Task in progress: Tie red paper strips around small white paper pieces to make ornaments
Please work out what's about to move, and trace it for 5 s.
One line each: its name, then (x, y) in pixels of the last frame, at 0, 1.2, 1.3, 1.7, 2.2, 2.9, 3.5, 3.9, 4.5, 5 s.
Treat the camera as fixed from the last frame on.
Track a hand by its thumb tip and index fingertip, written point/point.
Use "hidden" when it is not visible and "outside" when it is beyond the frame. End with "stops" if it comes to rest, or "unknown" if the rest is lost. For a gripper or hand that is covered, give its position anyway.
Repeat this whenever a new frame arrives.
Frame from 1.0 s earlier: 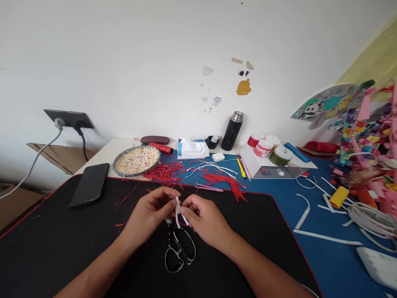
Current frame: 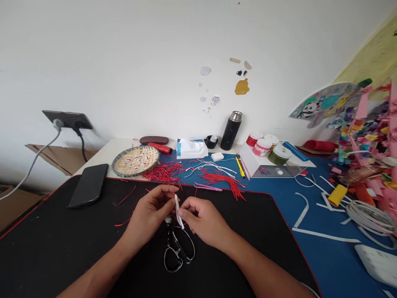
folded white paper strip: (178, 209) (180, 215) (180, 215) (180, 217) (181, 212) (182, 214) (182, 216) (183, 217) (182, 219) (180, 212)
left hand: (179, 199)/(178, 191) (179, 207)/(184, 199) (179, 207)/(184, 200) (179, 210)/(186, 205) (183, 201)/(181, 193) (184, 206)/(182, 195) (183, 207)/(183, 197) (185, 208)/(183, 199) (187, 211)/(184, 202) (183, 204)/(182, 198)
right hand: (178, 211)/(179, 218) (181, 206)/(183, 212) (181, 206)/(184, 212) (179, 207)/(184, 215) (183, 201)/(185, 209) (183, 204)/(184, 207) (183, 205)/(183, 207) (183, 205)/(184, 208) (181, 203)/(185, 206) (181, 199)/(182, 206)

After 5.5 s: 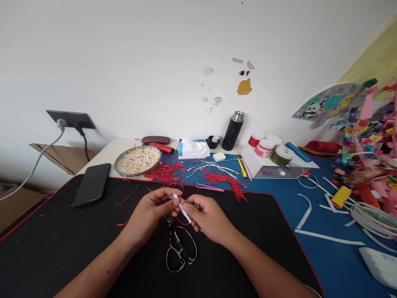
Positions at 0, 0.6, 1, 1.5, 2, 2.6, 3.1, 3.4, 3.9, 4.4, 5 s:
folded white paper strip: (181, 208) (182, 209) (181, 208) (179, 211) (180, 207) (180, 207) (175, 202) (176, 204) (177, 204) (180, 210) (175, 205)
left hand: (182, 200)/(182, 194) (181, 198)/(182, 195) (180, 201)/(180, 200) (182, 206)/(183, 208) (183, 203)/(184, 204) (182, 201)/(182, 206) (176, 195)/(178, 197) (178, 195)/(178, 200) (178, 196)/(178, 200) (184, 204)/(180, 211) (177, 197)/(178, 201)
right hand: (180, 203)/(181, 213) (179, 206)/(182, 217) (178, 208)/(181, 219) (178, 210)/(181, 222) (180, 206)/(181, 218) (178, 208)/(181, 218) (176, 214)/(177, 208) (181, 208)/(178, 206) (180, 212)/(178, 207) (182, 207)/(180, 210) (179, 211)/(178, 208)

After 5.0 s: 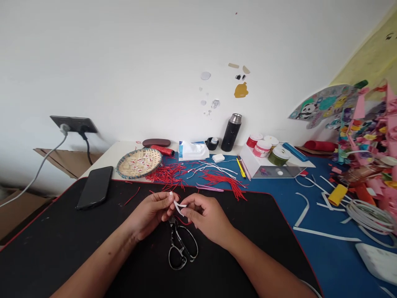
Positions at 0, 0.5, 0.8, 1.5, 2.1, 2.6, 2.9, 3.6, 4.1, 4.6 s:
folded white paper strip: (176, 204) (179, 210) (180, 212) (182, 214) (183, 214) (183, 215) stops
left hand: (178, 197)/(179, 201) (182, 204)/(178, 211) (183, 207)/(180, 214) (186, 209)/(181, 217) (186, 211)/(181, 219) (187, 211)/(186, 221) (186, 211)/(184, 222) (185, 209)/(183, 221) (187, 211)/(184, 223) (187, 208)/(180, 223)

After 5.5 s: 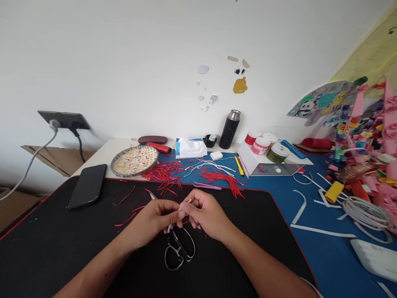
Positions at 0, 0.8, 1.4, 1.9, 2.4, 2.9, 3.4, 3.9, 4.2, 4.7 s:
folded white paper strip: (179, 214) (179, 213) (180, 213) (180, 211) (179, 208) (180, 209) (179, 208) (179, 213) (174, 203) (177, 201)
left hand: (190, 213)/(185, 225) (184, 209)/(185, 224) (184, 213)/(184, 225) (184, 212)/(185, 221) (183, 210)/(186, 216) (184, 211)/(186, 217) (184, 209)/(184, 217) (183, 211)/(184, 219) (177, 201)/(175, 206) (182, 201)/(178, 206)
right hand: (179, 202)/(185, 207) (180, 201)/(184, 205) (178, 201)/(183, 209) (180, 201)/(182, 210) (185, 195)/(183, 202) (183, 200)/(184, 206) (182, 198)/(181, 203) (180, 199)/(181, 208) (178, 201)/(180, 206) (176, 206)/(179, 211)

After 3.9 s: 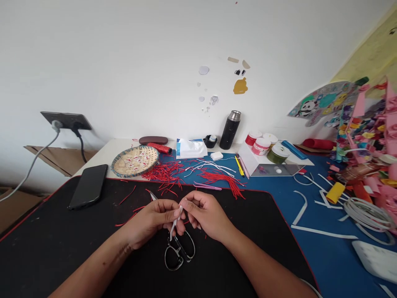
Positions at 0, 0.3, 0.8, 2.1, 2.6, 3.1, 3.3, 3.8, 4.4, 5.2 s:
folded white paper strip: (179, 214) (174, 203) (177, 201) (176, 204) (174, 205) (173, 206) (173, 205) (168, 197) (175, 202) (176, 204)
left hand: (183, 211)/(184, 220) (177, 202)/(175, 206) (182, 201)/(178, 206) (178, 206)/(181, 203) (175, 207)/(178, 204) (177, 206)/(177, 206) (177, 206)/(177, 206) (168, 194)/(170, 192) (176, 199)/(177, 199) (178, 202)/(178, 205)
right hand: (180, 199)/(182, 208) (179, 201)/(180, 206) (176, 206)/(179, 211) (174, 211)/(180, 223) (173, 213)/(179, 224) (176, 212)/(180, 226) (175, 212)/(178, 226) (176, 208)/(178, 216) (176, 211)/(176, 206) (179, 203)/(180, 210)

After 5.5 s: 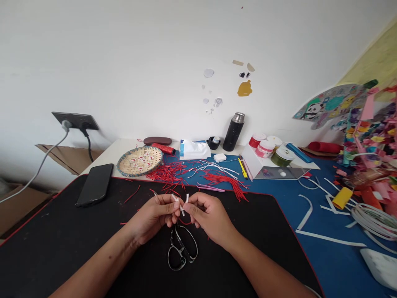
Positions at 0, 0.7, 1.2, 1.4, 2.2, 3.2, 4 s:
folded white paper strip: (182, 205) (181, 203) (180, 203) (179, 199) (179, 201) (179, 200) (183, 219)
left hand: (184, 204)/(182, 207) (185, 206)/(183, 209) (185, 206)/(183, 208) (183, 203)/(181, 207) (184, 206)/(182, 209) (184, 205)/(182, 208) (190, 213)/(188, 220)

